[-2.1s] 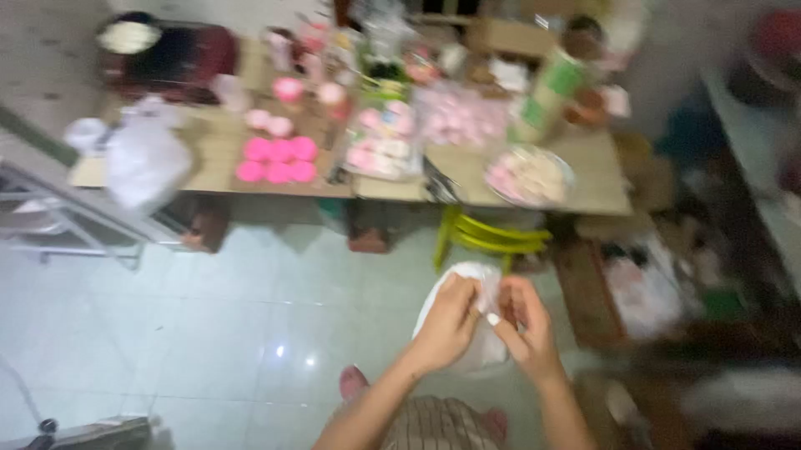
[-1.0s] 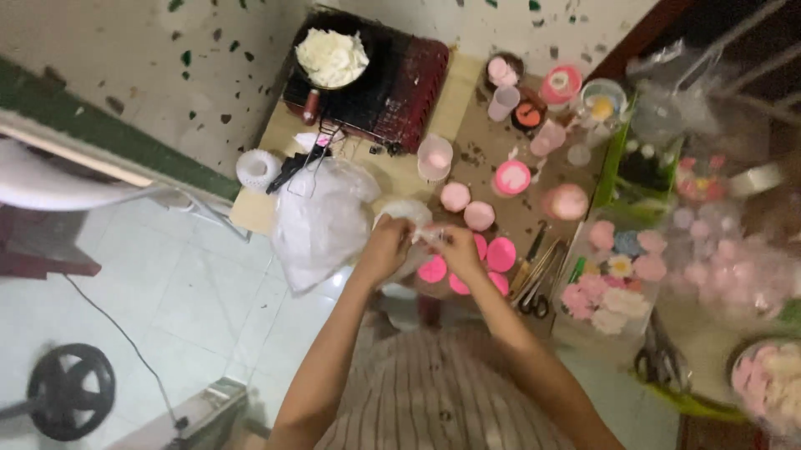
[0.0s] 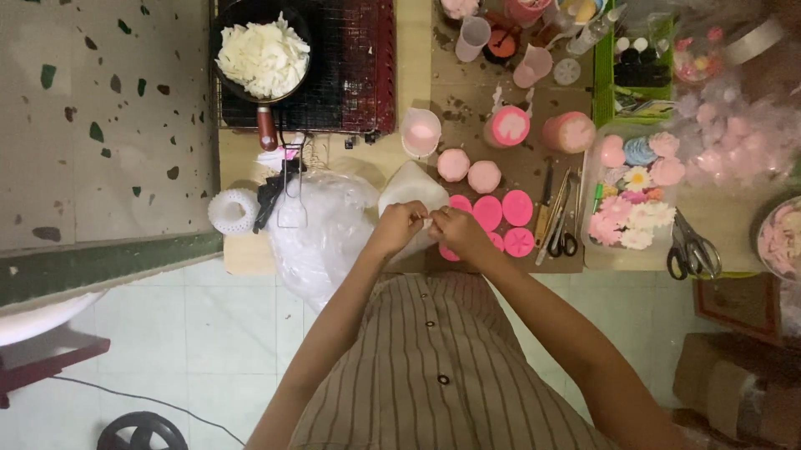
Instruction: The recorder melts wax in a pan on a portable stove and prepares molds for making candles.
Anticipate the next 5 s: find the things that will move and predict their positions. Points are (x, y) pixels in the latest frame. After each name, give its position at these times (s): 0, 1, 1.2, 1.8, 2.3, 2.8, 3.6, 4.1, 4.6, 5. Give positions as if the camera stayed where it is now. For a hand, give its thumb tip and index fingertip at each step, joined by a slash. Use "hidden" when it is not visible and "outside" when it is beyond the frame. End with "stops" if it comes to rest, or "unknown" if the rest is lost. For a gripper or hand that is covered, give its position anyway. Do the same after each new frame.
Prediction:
clear plastic bag of white wax granules: (413, 202) (414, 205) (416, 202) (414, 195) (412, 196) (411, 199) (409, 195) (415, 206) (424, 197) (430, 182)
left hand: (421, 220)/(424, 214) (426, 222)/(426, 215) (429, 220)/(426, 210) (430, 211)/(425, 204) (425, 206)/(417, 206) (411, 224)/(406, 221) (430, 222)/(423, 198) (412, 211)/(406, 188) (392, 220)/(393, 172) (402, 229)/(426, 165)
right hand: (432, 231)/(433, 221) (432, 230)/(434, 224) (435, 227)/(439, 219) (431, 222)/(437, 218) (432, 218)/(437, 211) (433, 203)/(429, 197) (453, 163)/(443, 166) (417, 198)/(418, 204) (477, 240)/(464, 219) (590, 57)/(592, 56)

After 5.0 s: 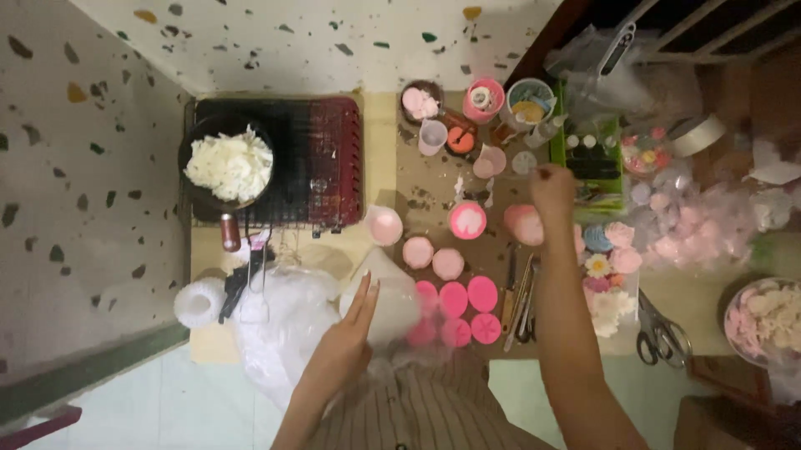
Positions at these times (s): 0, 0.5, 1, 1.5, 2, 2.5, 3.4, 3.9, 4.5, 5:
clear plastic bag of white wax granules: (383, 300) (386, 283) (381, 283) (383, 303) (373, 323) (359, 319) (376, 319) (361, 314) (335, 288) (318, 278)
small translucent plastic cup: (432, 138) (432, 138) (423, 151) (437, 415) (427, 354) (417, 304) (414, 317) (391, 271) (202, 132) (174, 91)
left hand: (356, 348)/(377, 285) (374, 331)/(375, 280) (378, 335)/(365, 268) (371, 335)/(367, 270) (369, 363)/(372, 299) (399, 373)/(389, 306) (388, 367)/(403, 307) (327, 332)/(335, 270) (314, 321)/(314, 262) (307, 317)/(313, 254)
right hand: (533, 168)/(536, 166) (476, 137)/(485, 135) (425, 152)/(431, 137) (450, 397)/(464, 392) (438, 344)/(414, 327) (394, 291)/(401, 284) (429, 303)/(422, 300) (406, 251)/(390, 249) (217, 152)/(212, 115) (200, 118)/(189, 76)

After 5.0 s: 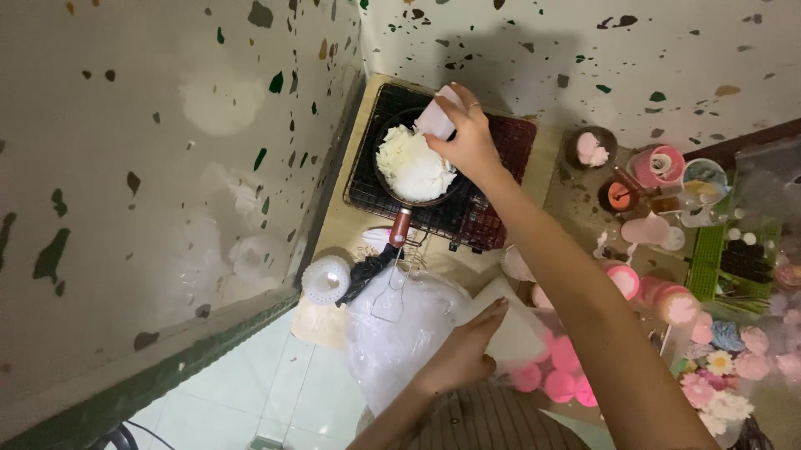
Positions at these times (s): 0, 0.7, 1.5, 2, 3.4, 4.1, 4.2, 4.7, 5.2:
clear plastic bag of white wax granules: (504, 328) (507, 328) (510, 331) (513, 328) (507, 328) (511, 329) (511, 334) (532, 368) (517, 367)
small translucent plastic cup: (439, 115) (440, 131) (504, 120) (560, 187) (578, 201) stops
left hand: (483, 362)/(503, 302) (488, 363)/(507, 306) (495, 371)/(516, 315) (500, 375)/(516, 315) (508, 379)/(526, 323) (514, 384)/(534, 323) (514, 384)/(531, 322) (515, 396)/(515, 355) (499, 405)/(502, 389)
right hand: (428, 138)/(437, 100) (434, 161)/(433, 126) (497, 130)/(522, 101) (575, 176)/(565, 181) (415, 157)/(412, 138) (436, 169)/(415, 142) (434, 171)/(416, 149) (594, 260)/(598, 250) (597, 386)/(576, 370)

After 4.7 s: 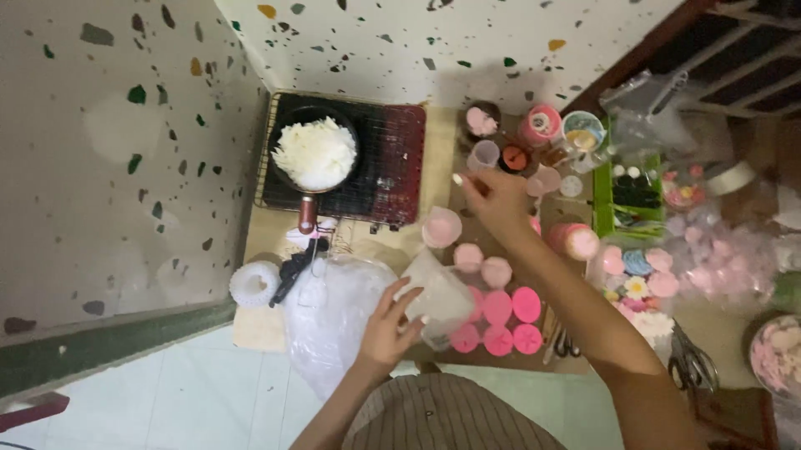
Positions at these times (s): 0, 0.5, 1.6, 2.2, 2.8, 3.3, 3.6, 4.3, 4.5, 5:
clear plastic bag of white wax granules: (436, 296) (434, 305) (440, 315) (423, 299) (435, 313) (435, 320) (434, 311) (430, 310) stops
left hand: (424, 324)/(420, 289) (426, 345)/(425, 329) (423, 358)/(418, 353) (401, 333)/(390, 322) (428, 353)/(423, 329) (445, 377)/(448, 342) (443, 367)/(445, 355) (402, 337)/(400, 339) (396, 328)/(394, 329) (396, 340)/(399, 314)
right hand: (461, 184)/(465, 176) (502, 302)/(479, 291) (508, 295)/(494, 287) (481, 272)/(479, 263) (508, 282)/(518, 265) (519, 284)/(509, 275) (507, 292)/(482, 273) (501, 292)/(504, 288) (492, 282)/(495, 278) (493, 277)/(490, 278)

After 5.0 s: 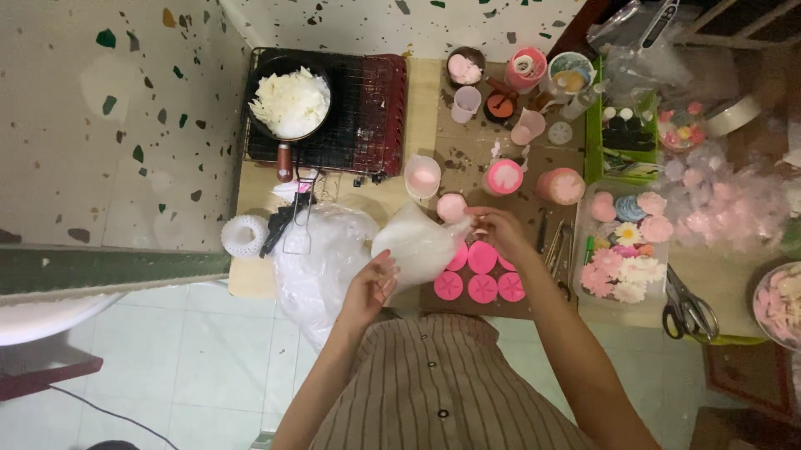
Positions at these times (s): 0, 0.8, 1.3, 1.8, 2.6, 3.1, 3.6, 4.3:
clear plastic bag of white wax granules: (416, 245) (412, 245) (416, 248) (416, 246) (415, 239) (423, 243) (416, 220) (417, 236)
left hand: (381, 275)/(386, 252) (382, 259)/(390, 247) (391, 270)/(396, 258) (414, 288)/(418, 283) (444, 258)/(436, 257) (408, 228)/(400, 222) (422, 248)/(439, 222) (390, 189)/(385, 184)
right hand: (483, 217)/(479, 217) (472, 230)/(471, 234) (472, 242)/(463, 235) (461, 251)/(468, 258) (448, 249)/(443, 252) (470, 250)/(464, 253) (504, 127)/(502, 134) (479, 76)/(484, 68)

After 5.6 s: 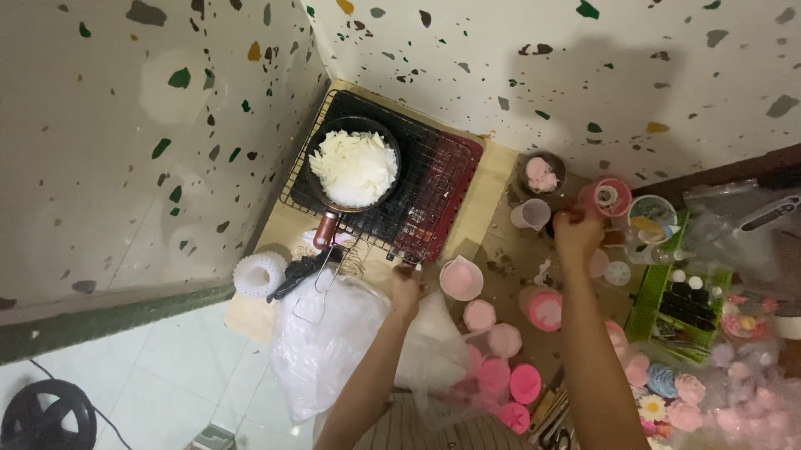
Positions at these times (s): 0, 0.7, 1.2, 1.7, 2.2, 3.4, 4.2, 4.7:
clear plastic bag of white wax granules: (432, 347) (432, 347) (432, 347) (432, 347) (432, 347) (419, 363) (427, 366) (426, 368)
small translucent plastic cup: (531, 215) (531, 215) (531, 215) (531, 215) (525, 217) (462, 397) (430, 370) hidden
black pan of wax flakes with wooden handle: (354, 165) (356, 162) (344, 118) (359, 152) (352, 161) stops
left hand: (418, 273)/(411, 264) (340, 227)/(325, 225) (322, 207)/(304, 204) (337, 215)/(325, 214) (340, 234)/(313, 221) (401, 402)/(413, 380) (451, 440)/(480, 404) outside/(475, 434)
right hand: (565, 213)/(573, 204) (573, 223)/(586, 211) (569, 239)/(583, 228) (571, 227)/(581, 222) (536, 219)/(549, 223) (480, 415)/(475, 371) (457, 375)/(471, 358) (453, 411)/(465, 380)

